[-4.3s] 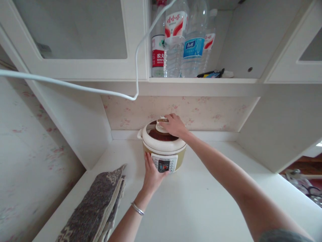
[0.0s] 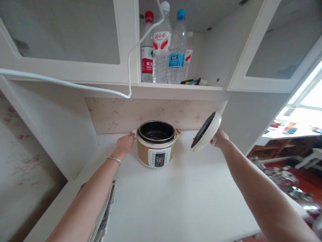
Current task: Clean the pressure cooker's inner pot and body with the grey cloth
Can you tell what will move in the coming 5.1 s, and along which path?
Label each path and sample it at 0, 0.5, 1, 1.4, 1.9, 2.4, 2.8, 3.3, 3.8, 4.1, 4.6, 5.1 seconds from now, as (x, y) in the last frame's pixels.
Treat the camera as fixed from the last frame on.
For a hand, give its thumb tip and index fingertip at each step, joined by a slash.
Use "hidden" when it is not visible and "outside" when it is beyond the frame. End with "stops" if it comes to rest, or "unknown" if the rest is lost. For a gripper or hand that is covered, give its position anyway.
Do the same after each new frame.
grey patterned cloth: (105, 214) (105, 214) (105, 214) (105, 214) (105, 214) (105, 214) (105, 214) (107, 210) (164, 202) (175, 201) (181, 202) (180, 195)
left hand: (136, 138)/(133, 137) (137, 138)/(134, 137) (137, 137)/(134, 136) (137, 137)/(134, 135) (137, 138)/(134, 137) (135, 141)/(134, 136) (122, 181)/(123, 179) (101, 210)/(96, 201) (149, 182)/(154, 176) (145, 133)/(144, 136) (148, 130)/(147, 131) (147, 126)/(145, 125)

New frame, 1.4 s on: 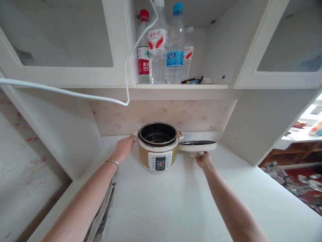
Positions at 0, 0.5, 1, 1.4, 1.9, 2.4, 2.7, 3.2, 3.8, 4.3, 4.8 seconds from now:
gold inner pot with black lining: (158, 134) (158, 134) (158, 134) (158, 134) (158, 134) (158, 134) (158, 135) (159, 134) (159, 131) (133, 114) (96, 153)
grey patterned cloth: (104, 215) (104, 215) (104, 215) (104, 215) (102, 217) (161, 212) (173, 212) (178, 215) (177, 206) (174, 207) (165, 201)
left hand: (136, 141)/(134, 138) (136, 141)/(134, 140) (135, 145)/(134, 139) (120, 186)/(122, 183) (99, 214)/(95, 204) (146, 189)/(152, 183) (144, 137)/(143, 139) (148, 133)/(147, 134) (146, 129)/(144, 128) (115, 119)/(112, 119) (72, 163)/(63, 163)
right hand: (202, 150)/(202, 148) (211, 164)/(213, 161) (207, 161)/(207, 164) (200, 164)/(200, 170) (135, 199)/(135, 199) (158, 213)/(159, 195) (172, 216)/(170, 199) (174, 218)/(172, 202) (174, 216)/(172, 201) (165, 225)/(166, 197) (171, 198)/(167, 191)

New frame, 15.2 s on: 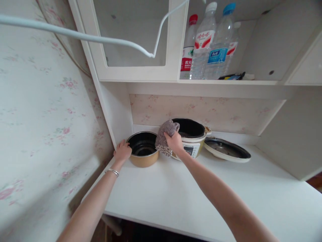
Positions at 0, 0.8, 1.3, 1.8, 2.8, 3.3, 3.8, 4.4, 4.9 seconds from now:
gold inner pot with black lining: (143, 149) (140, 148) (138, 141) (140, 142) (146, 148) (157, 165) (163, 172) (160, 171) (157, 167)
grey patterned cloth: (166, 137) (158, 133) (156, 149) (157, 151) (164, 161) (178, 177) (192, 185) (184, 185) (177, 176)
left hand: (128, 146)/(130, 143) (126, 155)/(126, 151) (138, 148)/(136, 147) (131, 147)/(132, 145) (133, 149)/(134, 146) (150, 177)/(151, 173) (149, 177)/(143, 162) (153, 181)/(148, 168) (156, 168)/(157, 160)
right hand: (166, 133)/(167, 130) (161, 140)/(157, 135) (155, 155)/(154, 144) (157, 152)/(158, 142) (164, 160)/(167, 150) (179, 173)/(178, 164) (194, 183)/(191, 173) (183, 184)/(182, 172) (178, 174)/(176, 163)

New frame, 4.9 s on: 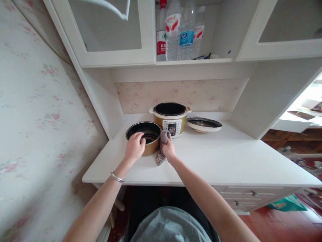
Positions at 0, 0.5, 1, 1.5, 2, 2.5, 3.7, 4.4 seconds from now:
gold inner pot with black lining: (144, 138) (145, 139) (142, 135) (140, 136) (142, 134) (143, 134) (143, 133) (140, 131)
grey patterned cloth: (163, 145) (164, 145) (159, 144) (158, 144) (159, 144) (161, 142) (160, 142) (157, 141)
left hand: (143, 138)/(145, 133) (145, 141)/(141, 149) (150, 138)/(150, 142) (127, 138)/(130, 136) (145, 142)/(148, 141) (135, 139)/(138, 136) (130, 140)/(134, 138) (130, 137)/(132, 132)
right hand: (163, 143)/(161, 136) (164, 143)/(163, 135) (156, 145)/(156, 137) (157, 143)/(156, 135) (155, 147)/(156, 138) (160, 142)/(161, 134) (157, 146)/(157, 138) (155, 143)/(156, 135)

